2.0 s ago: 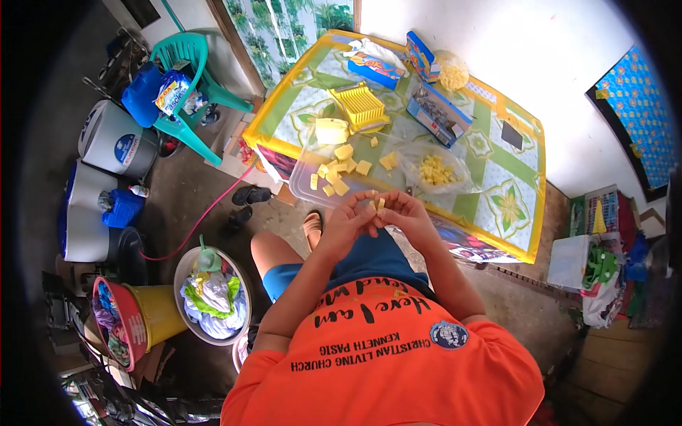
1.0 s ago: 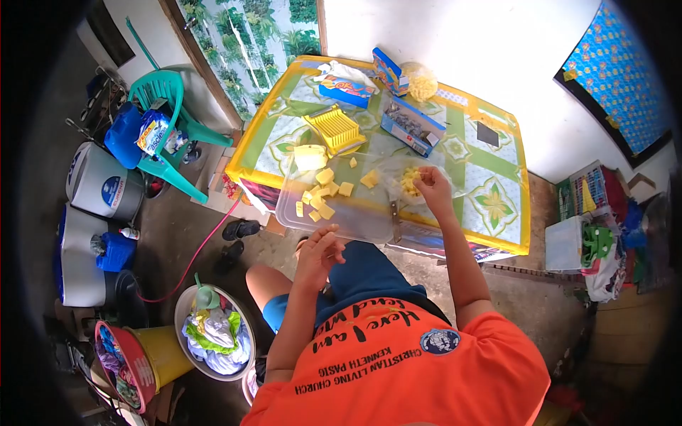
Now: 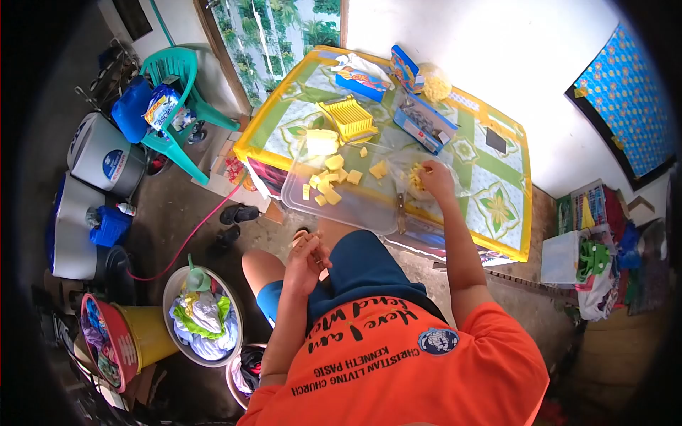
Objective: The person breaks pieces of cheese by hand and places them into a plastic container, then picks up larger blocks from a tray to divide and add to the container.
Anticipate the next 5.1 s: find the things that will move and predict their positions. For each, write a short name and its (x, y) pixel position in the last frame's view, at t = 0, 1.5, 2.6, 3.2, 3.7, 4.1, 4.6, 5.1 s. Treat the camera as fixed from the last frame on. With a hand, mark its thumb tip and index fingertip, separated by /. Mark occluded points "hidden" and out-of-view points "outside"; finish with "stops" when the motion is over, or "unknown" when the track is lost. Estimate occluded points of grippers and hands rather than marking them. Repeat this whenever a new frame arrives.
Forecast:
small yellow cheese piece: hidden (372, 204) (350, 232) (350, 233) (352, 227) (385, 187) hidden hidden
left hand: (314, 238)/(321, 234) (333, 232)/(340, 229) (345, 234)/(350, 235) (342, 231)/(348, 234) (340, 227)/(347, 227) (339, 231)/(350, 228) (312, 239)/(321, 237) (317, 241)/(325, 240)
right hand: (422, 170)/(425, 164) (377, 211)/(376, 200) (358, 234)/(354, 226) (357, 237)/(353, 228) (356, 233)/(353, 220) (390, 189)/(391, 182) (423, 177)/(429, 164) (357, 184)/(357, 168)

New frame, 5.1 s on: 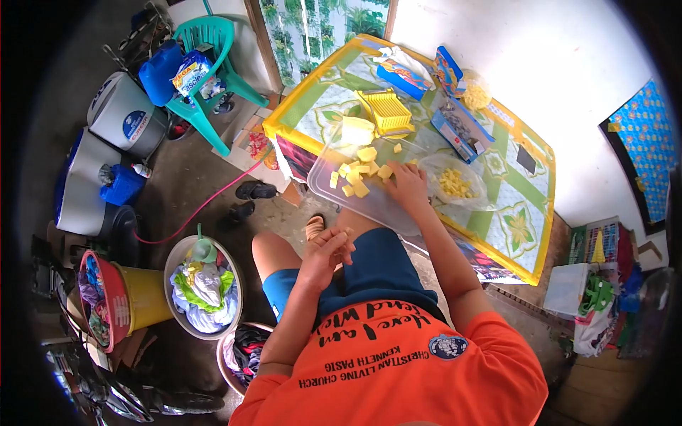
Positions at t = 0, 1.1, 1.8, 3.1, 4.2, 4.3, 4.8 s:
square yellow cheese slice: (385, 171) (353, 225) (353, 229) (367, 227) (362, 226) (362, 226) (379, 225)
left hand: (342, 234)/(351, 233) (351, 234)/(353, 229) (348, 231)/(357, 233) (353, 228)/(369, 234) (368, 237)/(375, 236) (367, 236)/(374, 234) (360, 233)/(370, 235)
right hand: (388, 181)/(391, 164) (364, 235)/(356, 217) (367, 232)/(358, 219) (369, 232)/(363, 223) (370, 224)/(367, 225) (372, 221)/(368, 224) (369, 230)/(368, 226)

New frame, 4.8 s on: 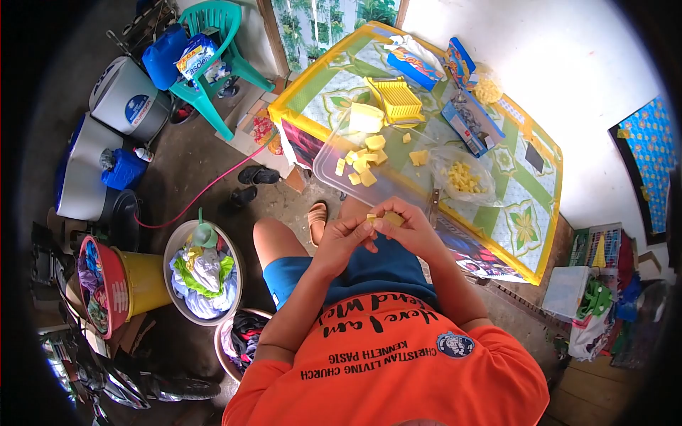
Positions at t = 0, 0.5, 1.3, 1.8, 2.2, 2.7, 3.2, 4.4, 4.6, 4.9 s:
square yellow cheese slice: (390, 218) (390, 218) (395, 217) (431, 194) (478, 181) hidden hidden hidden hidden hidden
left hand: (367, 224)/(377, 226) (366, 223)/(374, 234) (371, 223)/(378, 232) (415, 201)/(422, 202) (465, 178)/(464, 183) (461, 168)/(457, 170) (455, 168)/(453, 167) (462, 172)/(462, 168) (460, 169)/(460, 166) (457, 165)/(457, 159)
right hand: (377, 222)/(376, 217) (378, 223)/(376, 217) (382, 222)/(381, 216) (424, 196)/(425, 190) (474, 179)/(476, 174) (478, 170)/(479, 167) (479, 165)/(478, 163) (475, 166)/(474, 168) stops

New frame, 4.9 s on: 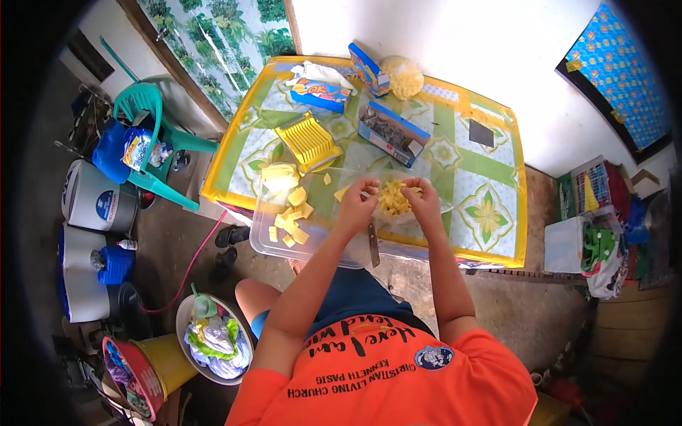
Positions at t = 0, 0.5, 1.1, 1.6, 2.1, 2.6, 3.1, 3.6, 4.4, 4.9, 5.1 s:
square yellow cheese slice: hidden (366, 210) (342, 227) (310, 239) (309, 243) (311, 248) (309, 242) (308, 252) stops
left hand: (376, 195)/(377, 188) (306, 226)/(308, 222) (282, 245)/(285, 239) (301, 245)/(305, 238) (301, 247)/(307, 239) (304, 249)/(312, 241) (305, 250)/(309, 239) (305, 262)/(305, 249) (302, 253)/(307, 245) (308, 258)/(313, 249) (305, 256)/(312, 249)
right hand: (404, 190)/(406, 186) (368, 211)/(367, 206) (331, 232)/(332, 220) (313, 248)/(309, 228) (311, 253)/(308, 231) (316, 254)/(312, 235) (315, 247)/(313, 228) (318, 251)/(314, 234) (319, 250)/(315, 232) stops

